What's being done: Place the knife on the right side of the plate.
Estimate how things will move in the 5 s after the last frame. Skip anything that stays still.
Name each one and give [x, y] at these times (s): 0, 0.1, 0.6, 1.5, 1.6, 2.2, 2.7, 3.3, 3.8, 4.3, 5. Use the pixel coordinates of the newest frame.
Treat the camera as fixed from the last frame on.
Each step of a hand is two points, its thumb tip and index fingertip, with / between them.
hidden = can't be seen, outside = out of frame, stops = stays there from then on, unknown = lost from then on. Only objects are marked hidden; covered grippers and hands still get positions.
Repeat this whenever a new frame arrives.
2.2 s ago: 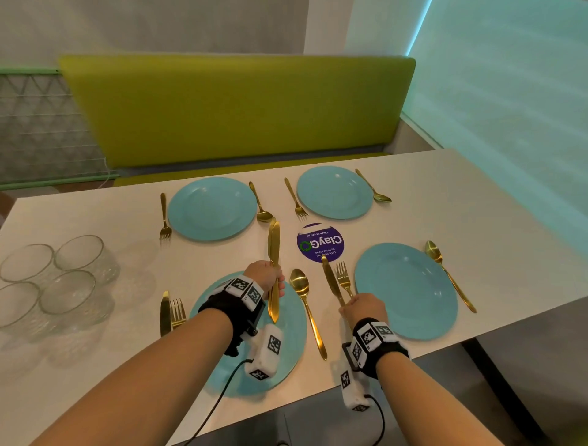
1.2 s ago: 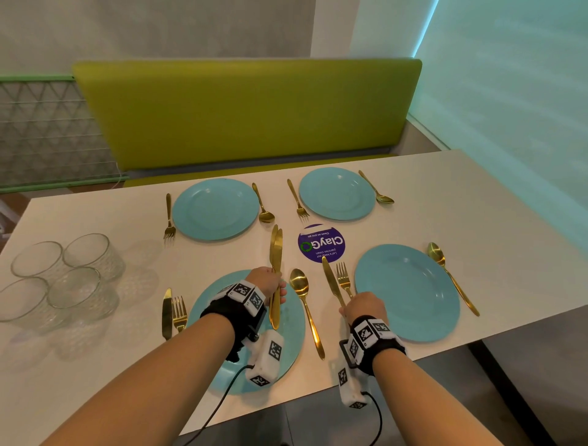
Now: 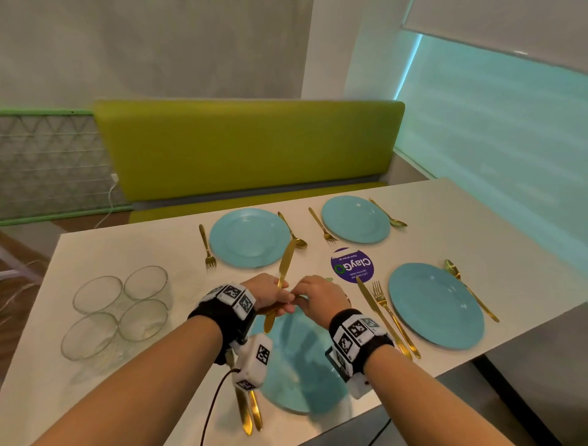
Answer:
gold table knife: [300, 296] [296, 291] [313, 224] [309, 220] [309, 220] [309, 217] [315, 232] stops
gold table knife: [280, 284] [277, 277] [239, 243] [250, 233] [250, 233] [248, 234] [251, 238] [214, 289] [176, 268] [189, 243] [194, 243]
left hand: [291, 298]/[288, 290] [292, 283]/[290, 284] [246, 236]/[249, 245] [256, 225]/[257, 232] [256, 225]/[257, 232] [254, 227]/[254, 233] [252, 240]/[258, 239] [209, 296]/[203, 272] [156, 252]/[152, 263] [125, 210]/[131, 219] [134, 218]/[137, 219]
right hand: [292, 293]/[291, 290] [293, 286]/[292, 285] [319, 230]/[325, 231] [316, 223]/[318, 228] [316, 223]/[317, 228] [316, 218]/[317, 222] [305, 215]/[307, 216] [212, 285]/[209, 285] [192, 267]/[191, 266] [193, 241]/[200, 248] [197, 244]/[201, 248]

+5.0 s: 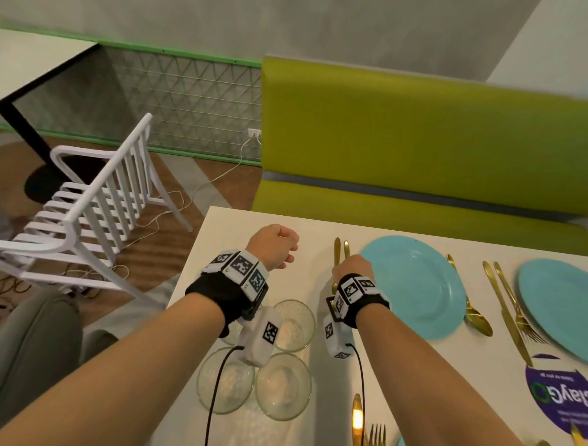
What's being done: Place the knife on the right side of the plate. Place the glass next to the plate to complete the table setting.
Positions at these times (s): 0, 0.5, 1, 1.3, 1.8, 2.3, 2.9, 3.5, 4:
gold table knife: [336, 267] [337, 264] [340, 285] stops
clear drinking glass: [227, 379] [227, 379] [227, 379] [227, 379] [227, 379] [230, 382] [387, 424] [587, 377] outside
clear drinking glass: [283, 385] [283, 385] [283, 385] [283, 385] [283, 385] [283, 389] outside outside outside
left hand: [295, 234]/[297, 236] [290, 239]/[292, 242] [266, 261]/[270, 262] [192, 316]/[194, 294] [224, 422]/[202, 353] [237, 419]/[223, 357] outside/[374, 393] outside/[577, 360] outside/[587, 352]
right hand: [341, 270]/[342, 274] [344, 269]/[344, 273] [354, 278]/[359, 294] [345, 362]/[356, 368] [270, 428]/[314, 376] [262, 414]/[301, 370] outside outside outside

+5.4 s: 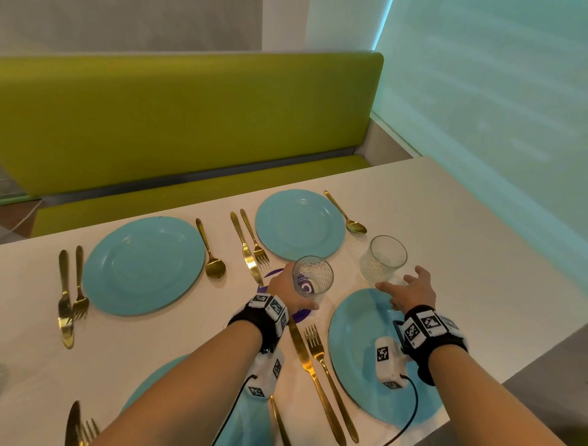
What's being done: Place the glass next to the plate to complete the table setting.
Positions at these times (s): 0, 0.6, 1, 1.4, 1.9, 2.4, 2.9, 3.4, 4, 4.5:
clear drinking glass: outside outside outside outside outside [81, 317] [142, 310] [147, 316] [147, 325] [137, 331]
clear drinking glass: outside outside outside outside outside [152, 310] [232, 303] [235, 306] stops
left hand: [320, 304]/[298, 265] [167, 334]/[162, 318] outside outside outside [45, 367]/[32, 317] [127, 350]/[109, 304] [139, 354]/[119, 308] [138, 370]/[119, 321] [120, 386]/[102, 327]
right hand: [373, 284]/[413, 268] [272, 288]/[303, 266] [12, 374]/[54, 332] outside/[17, 340] outside [135, 331]/[184, 296] [214, 320]/[259, 294] [216, 332]/[259, 299] [250, 348]/[286, 295] [241, 375]/[288, 325]

